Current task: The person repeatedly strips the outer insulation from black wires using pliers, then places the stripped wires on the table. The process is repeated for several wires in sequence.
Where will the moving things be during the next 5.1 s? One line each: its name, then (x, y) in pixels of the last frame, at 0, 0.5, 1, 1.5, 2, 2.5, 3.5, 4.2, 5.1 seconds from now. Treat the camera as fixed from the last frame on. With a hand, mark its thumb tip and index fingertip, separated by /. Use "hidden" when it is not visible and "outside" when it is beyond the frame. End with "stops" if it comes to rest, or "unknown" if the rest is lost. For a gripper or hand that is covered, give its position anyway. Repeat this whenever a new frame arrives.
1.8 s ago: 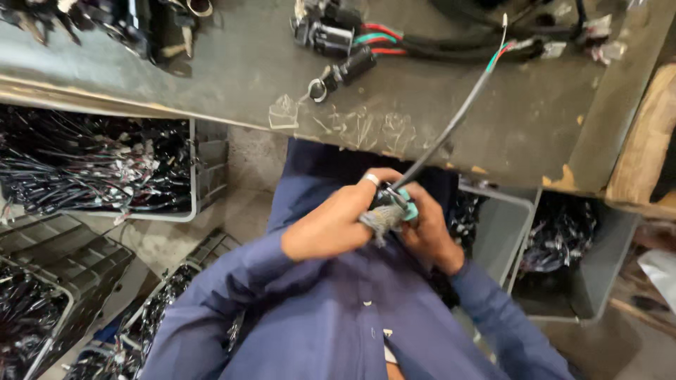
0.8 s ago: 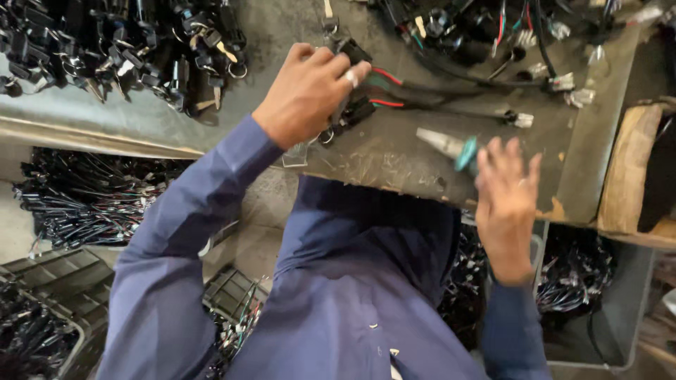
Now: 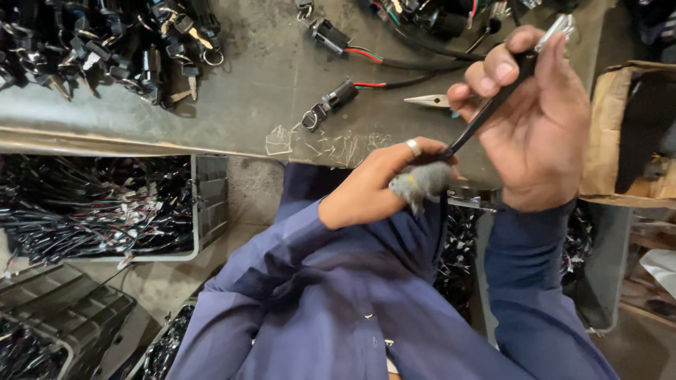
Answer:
black ignition switch with cable: (470, 129) (461, 162) (461, 153) (457, 173) (447, 183) (454, 194) (417, 164) (441, 186) (421, 156)
left hand: (433, 181)/(443, 162) (405, 205)/(411, 191) (403, 201)/(407, 188) (394, 204)/(397, 171) (396, 208)/(398, 182) (382, 220)/(407, 196) (389, 187)/(391, 164) (401, 205)/(393, 184) (386, 180)/(382, 158)
right hand: (565, 52)/(529, 73) outside/(646, 30) (456, 165)/(450, 151) (429, 187)/(432, 173) (406, 196)/(422, 165) (408, 211)/(438, 140) (386, 220)/(393, 177) (412, 198)/(409, 186) (423, 146)/(447, 111)

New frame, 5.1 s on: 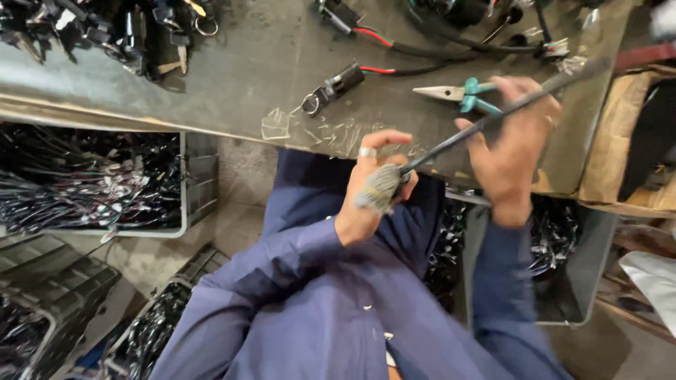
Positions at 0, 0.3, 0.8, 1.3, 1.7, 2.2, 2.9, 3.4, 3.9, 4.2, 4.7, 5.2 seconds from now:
teal-handled needle-nose pliers: (469, 95) (506, 150) (440, 205) (422, 201) (414, 206) (405, 210) (408, 217) (403, 210) (447, 197) (479, 133) (480, 127) (482, 128)
black ignition switch with cable: (444, 146) (431, 136) (454, 198) (412, 149) (404, 155) (398, 153) (425, 179) (407, 161) (404, 147) (394, 102) (401, 104) (258, 70)
left hand: (403, 168)/(400, 144) (384, 148)/(401, 136) (407, 211)/(417, 180) (386, 202)/(390, 174) (379, 198)/(377, 185) (362, 187)/(361, 177) (384, 223)/(401, 195) (363, 217)/(372, 158) (377, 206)/(372, 175) (356, 161)/(374, 136) (376, 154)/(366, 121) (255, 75)/(254, 35)
right hand: (447, 135)/(478, 98) (465, 158)/(491, 152) (438, 209)/(436, 187) (429, 220)/(425, 187) (421, 220)/(411, 195) (406, 216)/(408, 200) (386, 214)/(388, 198) (400, 222)/(396, 203) (432, 196)/(444, 184) (464, 147)/(495, 122) (470, 143)/(497, 120) (475, 145)/(501, 117)

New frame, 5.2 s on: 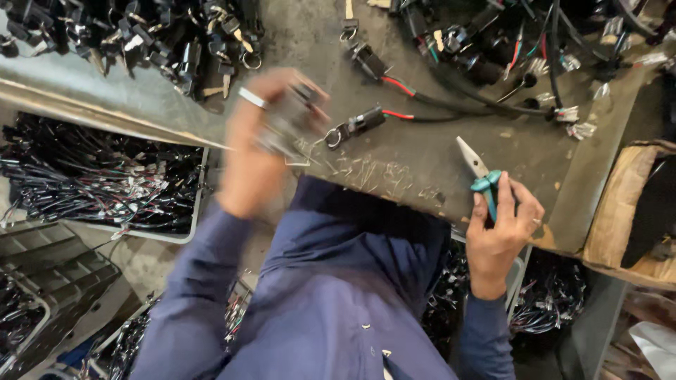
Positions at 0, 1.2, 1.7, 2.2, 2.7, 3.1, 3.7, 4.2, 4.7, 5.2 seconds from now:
teal-handled needle-nose pliers: (486, 183) (553, 145) stops
black ignition switch with cable: (427, 99) (487, 231) (456, 213) (470, 216) (463, 218) (468, 227) (464, 231) (461, 247) (456, 235) (446, 191)
left hand: (292, 115)/(298, 83) (431, 257)/(445, 240) (403, 234)/(410, 224) (423, 243)/(426, 236) (419, 232)/(425, 222) (410, 235)/(426, 205) (411, 242)/(435, 214) (398, 255)/(432, 226) (404, 243)/(427, 215) (403, 212)/(413, 195)
right hand: (478, 198)/(503, 176) (631, 206)/(593, 215) (584, 232)/(547, 227) (522, 217)/(503, 217) (478, 224)/(471, 206) (441, 227)/(446, 219) (440, 237)/(449, 223) (425, 246)/(431, 239) (422, 237)/(436, 219) (419, 235)/(426, 208)

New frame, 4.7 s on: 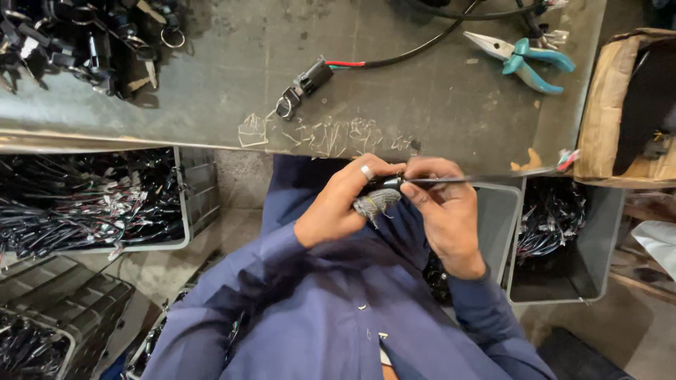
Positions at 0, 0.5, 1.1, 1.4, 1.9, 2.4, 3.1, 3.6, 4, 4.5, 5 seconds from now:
teal-handled needle-nose pliers: (517, 57) (517, 57) (517, 57) (517, 57) (503, 173) (419, 200) (396, 193) (389, 199) (387, 198) (390, 210) (441, 178)
black ignition switch with cable: (438, 180) (421, 134) (444, 169) (453, 168) (412, 133) (435, 197) (385, 140) (383, 138) (384, 139) (405, 178) hidden
left hand: (385, 201)/(403, 166) (381, 166)/(387, 146) (404, 199)/(409, 161) (410, 180)/(405, 154) (362, 157)/(373, 153) (386, 213)/(395, 174) (362, 189)/(359, 177) (349, 175)/(347, 167) (342, 197)/(345, 163) (379, 231)/(394, 194) (190, 101)/(155, 63)
right hand: (404, 190)/(416, 167) (401, 188)/(404, 157) (413, 195)/(408, 179) (423, 176)/(417, 162) (475, 175)/(470, 180) (412, 200)/(411, 185) (408, 212)/(394, 185) (395, 205)/(394, 194) (387, 219)/(384, 191) (372, 215)/(367, 194) (420, 177)/(429, 155)

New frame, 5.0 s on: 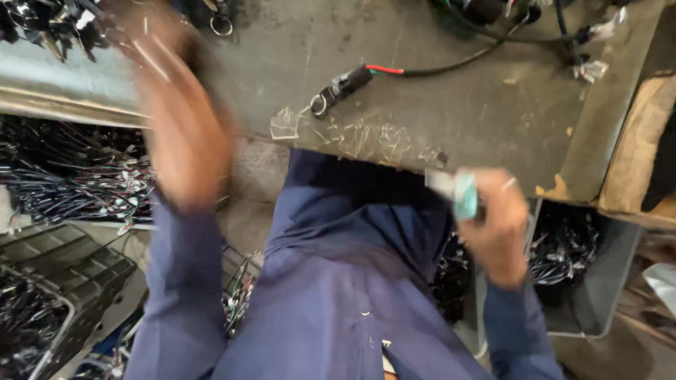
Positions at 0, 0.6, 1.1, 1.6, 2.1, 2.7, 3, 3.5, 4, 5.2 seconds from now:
teal-handled needle-nose pliers: (465, 194) (541, 87) (541, 87) (541, 87) (541, 87) (541, 87) (541, 87) (541, 87) (541, 87) (435, 210)
black ignition switch with cable: (410, 72) (417, 148) (493, 216) (467, 184) (464, 194) (470, 188) (437, 151) (444, 166) (449, 142) (426, 154)
left hand: (220, 94)/(191, 55) (388, 167)/(403, 156) (430, 246)/(441, 223) (409, 207)/(418, 191) (404, 207)/(408, 180) (406, 213)/(417, 186) (397, 180)/(400, 146) (416, 202)/(422, 172) (420, 175)/(421, 150) (390, 205)/(398, 177)
right hand: (440, 190)/(453, 169) (490, 119)/(448, 89) (572, 160)/(513, 194) (476, 187)/(454, 181) (422, 196)/(435, 179) (412, 194)/(427, 160) (418, 207)/(423, 177) (418, 210)/(420, 188) (509, 121)/(552, 89) (436, 224)/(434, 190)

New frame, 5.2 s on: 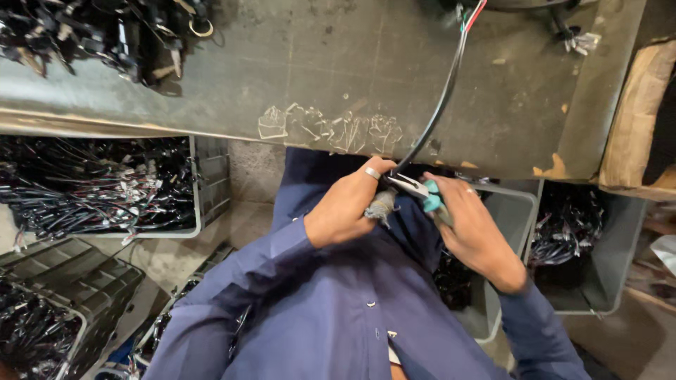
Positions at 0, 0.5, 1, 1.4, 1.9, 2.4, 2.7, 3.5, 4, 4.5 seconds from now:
teal-handled needle-nose pliers: (431, 196) (417, 195) (406, 197) (400, 204) (397, 200) (408, 208) (400, 187) (464, 98) (545, 66) (545, 66)
black ignition switch with cable: (420, 141) (403, 139) (399, 136) (400, 143) (401, 140) (422, 172) (395, 126) hidden hidden hidden
black ignition switch with cable: hidden hidden hidden hidden hidden hidden hidden outside (469, 147) (487, 196)
left hand: (388, 195)/(394, 166) (379, 194)/(377, 175) (356, 194)/(360, 162) (368, 199)/(372, 167) (358, 205)/(362, 148) (393, 238)/(411, 194) (363, 198)/(362, 133) (328, 19)/(328, 1) (417, 190)/(426, 187) (427, 220)/(439, 202)
right hand: (435, 212)/(431, 177) (424, 209)/(414, 184) (406, 213)/(407, 193) (399, 206)/(396, 188) (400, 222)/(392, 194) (382, 212)/(381, 191) (404, 206)/(399, 180) (453, 133)/(468, 94) (620, 36)/(528, 18) (639, 142)/(572, 119)

